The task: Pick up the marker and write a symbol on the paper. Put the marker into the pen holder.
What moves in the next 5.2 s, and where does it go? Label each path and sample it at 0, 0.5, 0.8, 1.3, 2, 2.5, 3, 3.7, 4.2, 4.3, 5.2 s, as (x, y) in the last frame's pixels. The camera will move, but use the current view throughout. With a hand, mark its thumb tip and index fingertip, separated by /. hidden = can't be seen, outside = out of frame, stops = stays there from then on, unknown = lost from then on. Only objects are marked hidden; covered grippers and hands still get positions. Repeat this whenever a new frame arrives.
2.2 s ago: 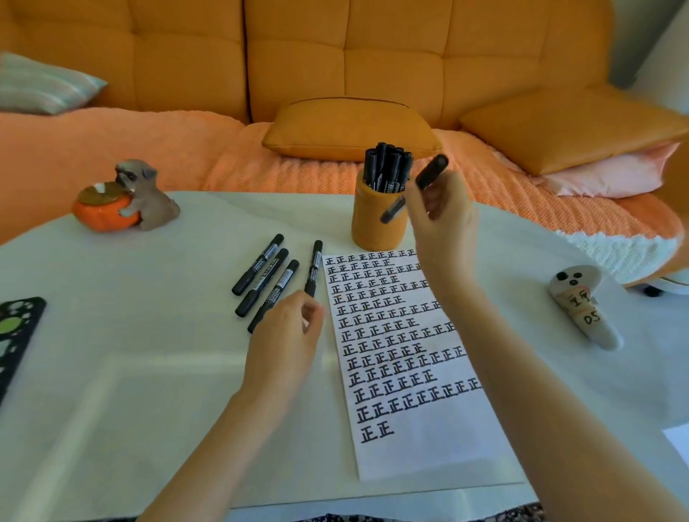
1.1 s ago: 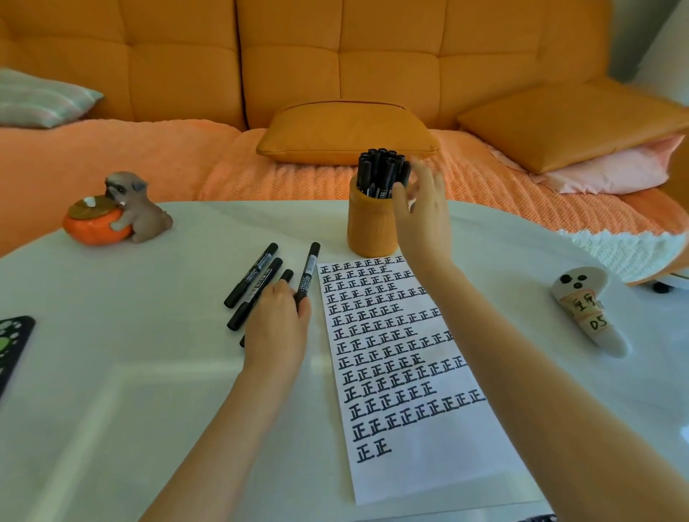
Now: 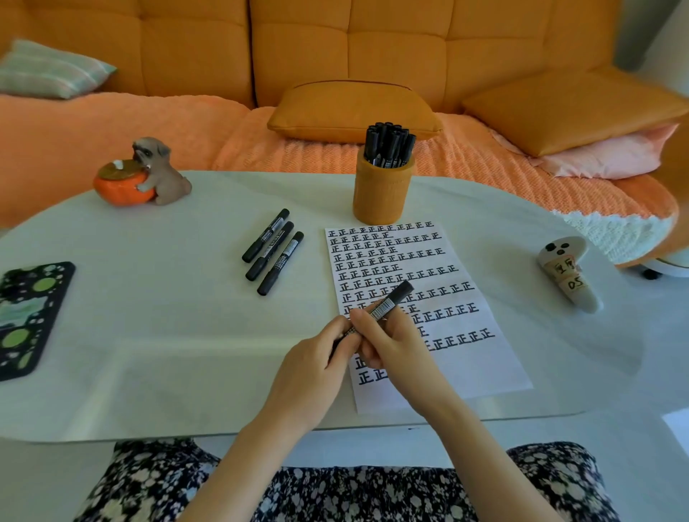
black marker: (375, 312) (428, 318) (445, 341) (448, 348) (443, 347) (447, 348) (447, 350) (449, 349) (443, 350) stops
left hand: (359, 329)/(362, 353) (345, 336)/(349, 321) (357, 357)/(351, 333) (360, 366)/(360, 347) stops
right hand: (354, 309)/(359, 339) (415, 308)/(409, 317) (404, 324)/(418, 349) (414, 330)/(424, 356) (410, 330)/(420, 354) (416, 329)/(427, 356) (416, 338)/(429, 358) (419, 335)/(430, 357) (410, 332)/(422, 357) (410, 334)/(423, 358) (407, 339)/(421, 360)

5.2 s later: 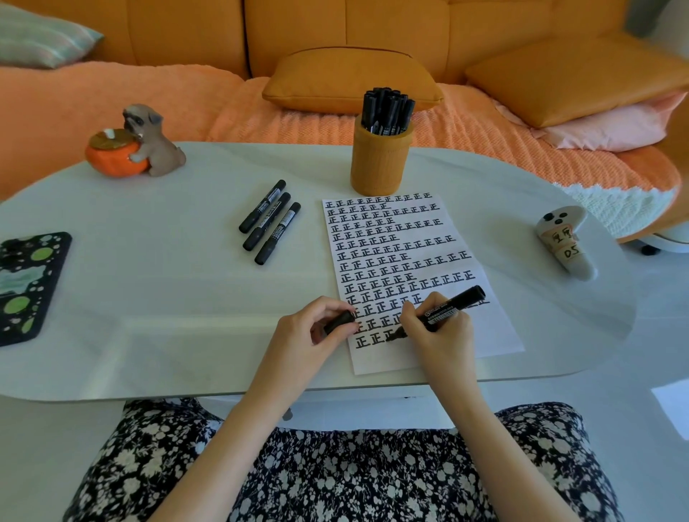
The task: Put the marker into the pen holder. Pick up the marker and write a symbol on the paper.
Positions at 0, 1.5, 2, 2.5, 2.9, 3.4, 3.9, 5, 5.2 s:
black marker: (437, 313) (419, 286) (393, 290) (383, 274) (358, 263) (407, 136) (408, 82) (390, 115) (396, 112)
left hand: (358, 329)/(356, 311) (358, 322)/(347, 305) (367, 320)/(356, 313) (361, 302)/(355, 296) (344, 260)/(343, 264) (348, 269)/(348, 266) (349, 280)/(350, 269) (348, 279)/(349, 269) (345, 273)/(348, 266)
right hand: (403, 303)/(416, 324) (391, 264)/(417, 304) (374, 275)/(395, 309) (358, 252)/(379, 295) (359, 270)/(354, 254) (402, 130)/(408, 135) (409, 78)/(435, 43) (389, 127)/(394, 84) (387, 142)/(395, 102)

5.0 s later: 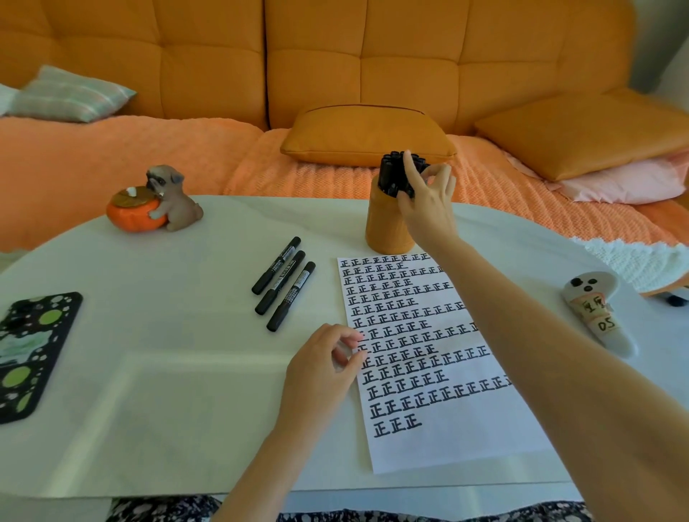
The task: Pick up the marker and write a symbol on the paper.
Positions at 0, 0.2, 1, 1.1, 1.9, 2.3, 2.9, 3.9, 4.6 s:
black marker: (291, 296) (291, 296) (306, 291) (323, 294) (392, 359) (397, 365) (477, 382) (481, 396) (484, 397)
left hand: (365, 352)/(366, 341) (361, 346)/(365, 339) (292, 312)/(287, 295) (309, 316)/(306, 297) (385, 369)/(379, 394) (392, 376)/(396, 396) (378, 398)/(372, 365) (373, 396)/(370, 379) (373, 396)/(370, 378)
right hand: (407, 191)/(412, 151) (405, 207)/(413, 168) (395, 313)/(382, 311) (380, 316)/(375, 313) (379, 342)/(388, 374) (385, 347)/(394, 378) (461, 361)/(443, 374) (443, 374)/(458, 408) (451, 375)/(466, 410)

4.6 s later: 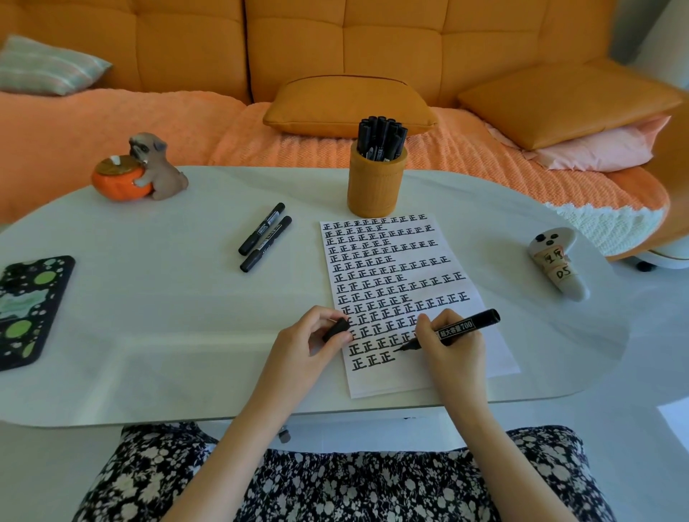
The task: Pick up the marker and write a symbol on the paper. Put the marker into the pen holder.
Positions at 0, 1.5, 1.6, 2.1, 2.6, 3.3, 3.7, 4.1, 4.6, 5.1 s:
black marker: (448, 330) (445, 333) (446, 332) (446, 333) (452, 332) (463, 318) (433, 310) (433, 310) (414, 311) (407, 308)
left hand: (351, 336)/(348, 320) (351, 336)/(348, 321) (351, 336)/(348, 320) (351, 335)/(348, 320) (350, 336)/(347, 321) (351, 333)/(353, 315) (371, 332)/(364, 315) (375, 333)/(368, 316) (381, 335)/(374, 318) (378, 334)/(374, 324)
right hand: (421, 315)/(432, 342) (414, 319)/(425, 343) (417, 323)/(428, 344) (414, 323)/(428, 347) (423, 326)/(438, 345) (441, 287)/(434, 319) (410, 283)/(428, 314) (413, 287)/(429, 318) (398, 283)/(416, 315) (392, 296)/(411, 318)

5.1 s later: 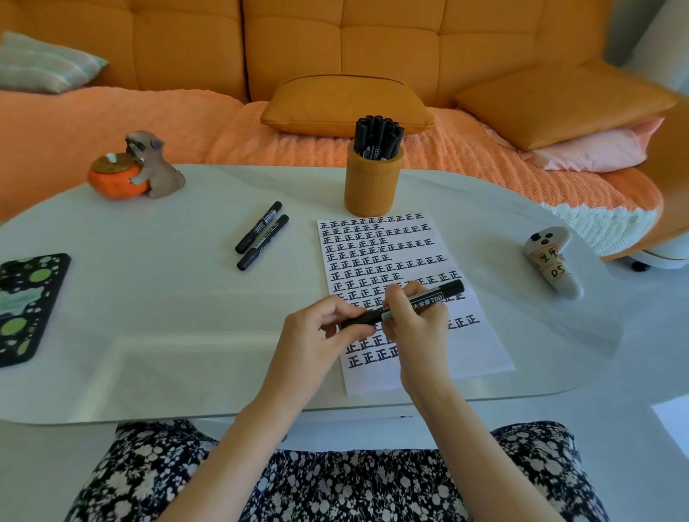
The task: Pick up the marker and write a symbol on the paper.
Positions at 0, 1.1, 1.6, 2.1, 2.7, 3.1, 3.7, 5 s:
black marker: (403, 306) (394, 189) (401, 113) (382, 137) (377, 138) (377, 137) (375, 136) hidden
black marker: (263, 242) hidden hidden hidden hidden hidden hidden (345, 250)
left hand: (374, 332)/(370, 321) (341, 266)/(342, 267) (343, 281)/(342, 277) (342, 280)/(342, 277) (342, 280)/(343, 278) (342, 281)/(343, 278) (338, 280)/(344, 276) (316, 267)/(324, 254)
right hand: (388, 294)/(407, 315) (390, 182)/(394, 182) (406, 110)/(427, 77) (382, 132)/(383, 109) (379, 135)/(374, 116) (370, 131)/(375, 121) (374, 135)/(378, 123) (336, 244)/(334, 249)

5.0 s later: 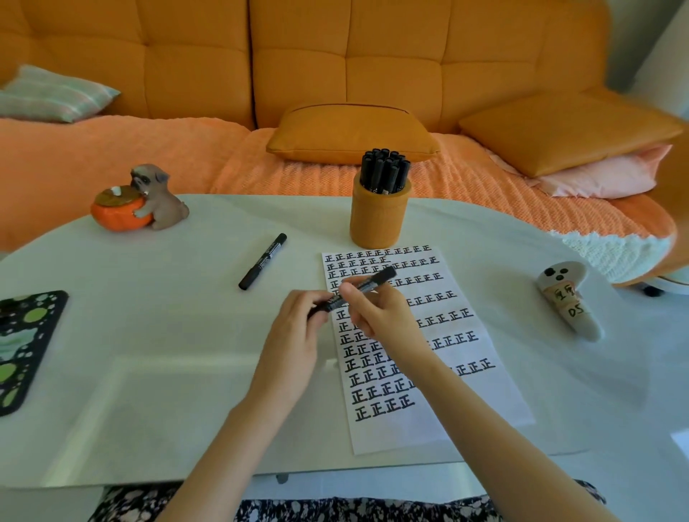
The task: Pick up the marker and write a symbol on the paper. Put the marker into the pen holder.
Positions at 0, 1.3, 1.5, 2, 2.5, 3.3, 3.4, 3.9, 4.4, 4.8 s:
black marker: (352, 293) (437, 337) (451, 354) (475, 371) (469, 375) stops
left hand: (320, 309)/(330, 295) (346, 366)/(352, 358) (333, 371)/(346, 355) (353, 385)/(349, 360) (351, 387)/(347, 362) (353, 393)/(344, 376) (353, 392)/(343, 377) (353, 395)/(342, 379) (354, 394)/(356, 379) (355, 388)/(358, 368)
right hand: (342, 285)/(339, 290) (423, 323)/(425, 342) (436, 338)/(424, 345) (432, 350)/(447, 381) (431, 357)/(446, 388) (436, 359)/(450, 387) (435, 362)/(451, 388) (438, 362)/(452, 388) (437, 361)/(454, 389) (434, 362)/(448, 388)

